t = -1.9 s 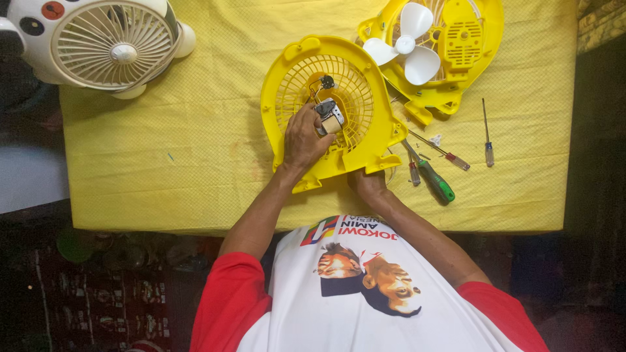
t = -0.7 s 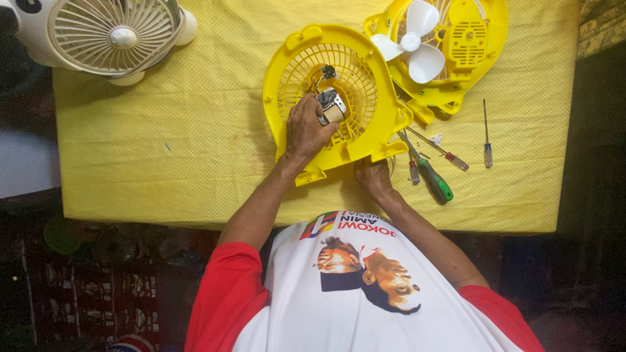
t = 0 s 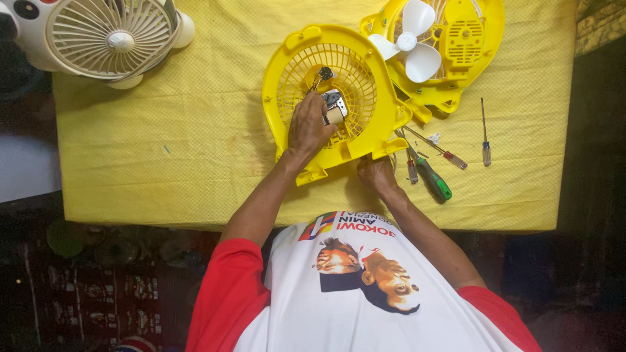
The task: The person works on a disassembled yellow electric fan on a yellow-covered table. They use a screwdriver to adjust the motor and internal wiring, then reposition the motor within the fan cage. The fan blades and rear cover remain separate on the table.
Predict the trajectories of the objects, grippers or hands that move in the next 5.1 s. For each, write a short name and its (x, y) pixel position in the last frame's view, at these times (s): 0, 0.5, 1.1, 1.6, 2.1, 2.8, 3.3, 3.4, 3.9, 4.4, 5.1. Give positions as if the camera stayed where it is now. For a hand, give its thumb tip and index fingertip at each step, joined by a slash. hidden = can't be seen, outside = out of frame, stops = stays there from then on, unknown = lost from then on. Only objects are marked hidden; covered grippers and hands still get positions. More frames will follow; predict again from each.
metal fan motor: (334, 107) (334, 108) (325, 111) (324, 113) (326, 112) (323, 108) (321, 105) (321, 105) (322, 103) (330, 105) (325, 107)
thin white power cord: (394, 164) (395, 168) (371, 190) stops
left hand: (332, 127)/(324, 112) (335, 133)/(325, 109) (306, 106)/(293, 83) (314, 106)/(299, 81) (321, 113)/(304, 89) (326, 108)/(301, 82) (321, 102)/(296, 78) (321, 104)/(297, 79) (322, 103)/(304, 76) (337, 119)/(318, 88) (315, 106)/(304, 83)
right hand: (366, 162)/(365, 146) (354, 166)/(357, 152) (339, 101)/(341, 87) (331, 81)/(330, 72) (329, 78)/(327, 73) (329, 80)/(319, 67) (331, 79)/(323, 69) (331, 79)/(324, 70) (331, 81)/(329, 73) (332, 81)/(325, 70) (332, 82)/(325, 68)

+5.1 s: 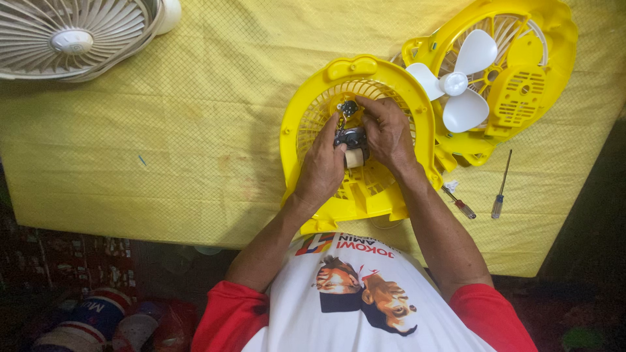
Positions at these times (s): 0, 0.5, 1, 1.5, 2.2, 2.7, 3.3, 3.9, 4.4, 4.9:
yellow fan cage housing: (356, 139) (356, 139) (356, 139) (356, 139) (356, 139) (356, 139) (357, 132) (359, 117) (361, 119) (362, 122)
thin white power cord: (383, 230) (383, 230) (383, 230) (383, 230) (383, 230) (383, 230) (410, 203) (406, 195) stops
left hand: (343, 148)/(333, 116) (334, 131)/(329, 99) (328, 121)/(327, 95) (340, 127)/(337, 93) (342, 130)/(340, 95) (355, 215)/(358, 177) (347, 196)/(361, 181) (352, 194)/(362, 174) (357, 196)/(364, 176) (354, 197)/(363, 181)
right hand: (366, 118)/(360, 100) (367, 131)/(362, 114) (367, 127)/(357, 117) (369, 121)/(364, 106) (368, 125)/(361, 107) (394, 185)/(390, 174) (366, 210)/(371, 197) (366, 189)/(369, 174) (364, 189)/(363, 173) (362, 193)/(360, 183)

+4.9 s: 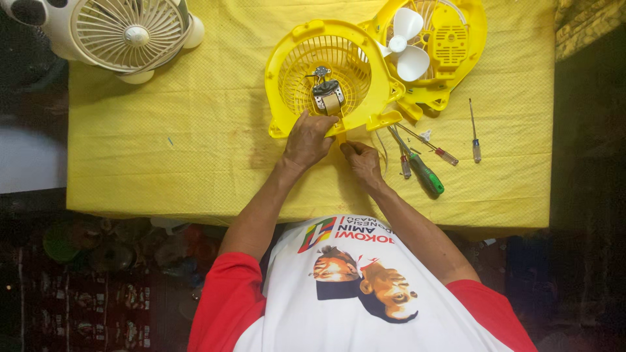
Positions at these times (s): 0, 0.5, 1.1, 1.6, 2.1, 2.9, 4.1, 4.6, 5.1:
yellow fan cage housing: (329, 78) (321, 74) (323, 80) (323, 80) (323, 80) (322, 86) (326, 128) stops
metal fan motor: (329, 96) (329, 96) (327, 104) (330, 116) (332, 123) (326, 135) stops
small black rotary switch: (321, 72) (321, 72) (320, 74) (324, 88) (323, 98) stops
thin white power cord: (383, 152) (364, 178) (376, 199) stops
left hand: (332, 138)/(336, 118) (325, 141)/(331, 122) (307, 83)/(303, 61) (306, 87)/(311, 83) (306, 91)/(309, 88) (286, 19)/(283, 11) (312, 21)/(312, 14) outside outside
right hand: (343, 147)/(342, 145) (343, 144)/(341, 138) (333, 72)/(328, 65) (333, 74)/(328, 65) (336, 79)/(325, 69) (337, 13)/(335, 4) outside outside outside

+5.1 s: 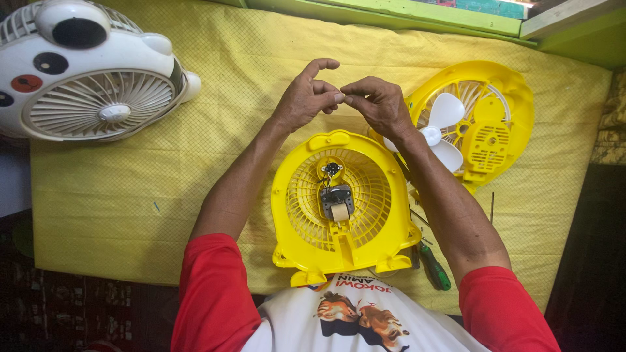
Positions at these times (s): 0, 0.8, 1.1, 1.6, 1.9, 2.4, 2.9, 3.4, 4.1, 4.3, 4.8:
small black rotary switch: (332, 169) (332, 169) (326, 174) (317, 184) (318, 189) (315, 197) (312, 203) (315, 209) (314, 214) (313, 217) (310, 226)
left hand: (340, 96)/(334, 66) (332, 216)/(327, 170) (327, 220)/(320, 186) (302, 217)/(309, 208) (307, 215)/(310, 204) (311, 217)/(309, 202) (309, 222)/(309, 203) (309, 219)/(306, 200) stops
right hand: (346, 101)/(345, 93) (339, 221)/(342, 217) (333, 234)/(334, 231) (331, 225)/(332, 220) (328, 220)/(328, 216) stops

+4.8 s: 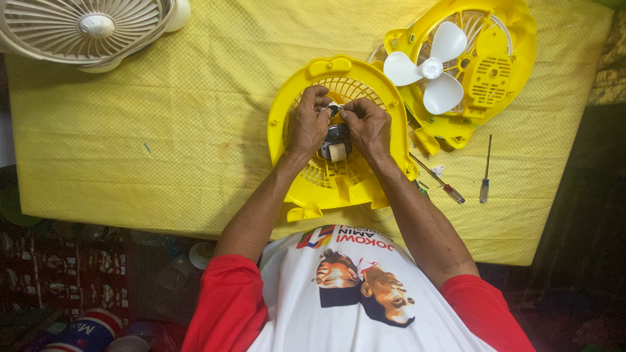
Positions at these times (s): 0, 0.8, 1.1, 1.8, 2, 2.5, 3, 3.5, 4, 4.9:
yellow fan cage housing: (337, 135) (337, 135) (339, 135) (341, 137) (326, 133) (302, 125) (291, 118) stops
left hand: (327, 109)/(324, 89) (329, 105)/(329, 85) (317, 117)/(319, 104) (280, 138)/(269, 114) (268, 134)/(255, 114) (240, 123)/(225, 104) (357, 135)/(355, 118) (369, 93)/(354, 75) (370, 89)/(346, 61) (398, 74)/(371, 55)
right hand: (344, 112)/(348, 110) (361, 108)/(359, 104) (393, 118)/(399, 109) (410, 141)/(413, 123) (398, 135)/(397, 118) (373, 127)/(366, 110) (413, 117)/(406, 106) (396, 96)/(390, 79) (378, 89)/(374, 70) (417, 87)/(411, 71)

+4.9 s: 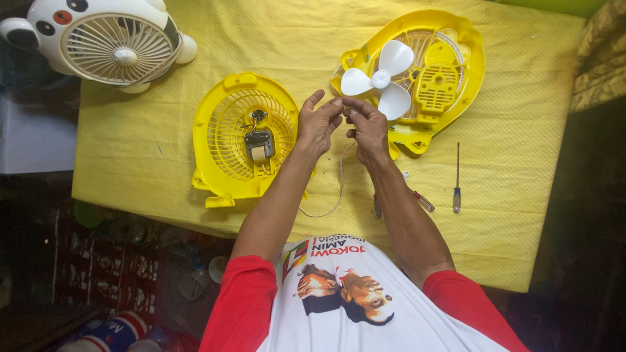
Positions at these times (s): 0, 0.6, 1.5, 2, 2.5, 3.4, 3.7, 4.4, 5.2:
yellow fan cage housing: (249, 138) (249, 138) (263, 139) (272, 146) (313, 155) (312, 149) stops
small black rotary switch: (258, 115) (258, 115) (258, 115) (258, 115) (258, 115) (258, 115) (299, 131) (292, 131) (292, 132)
left hand: (337, 104)/(321, 91) (332, 119)/(326, 105) (229, 130)/(216, 115) (224, 146)/(214, 130) (264, 153)/(258, 135) (298, 126)/(298, 108) (295, 126)/(297, 109) (301, 128)/(298, 111) (301, 128)/(297, 111)
right hand: (350, 112)/(344, 100) (332, 129)/(334, 122) (316, 139)/(320, 133) (320, 152)/(322, 147) (363, 164)/(366, 158) (322, 138)/(325, 132) (314, 132)/(315, 126) (309, 132)/(311, 126) (306, 131)/(308, 126)

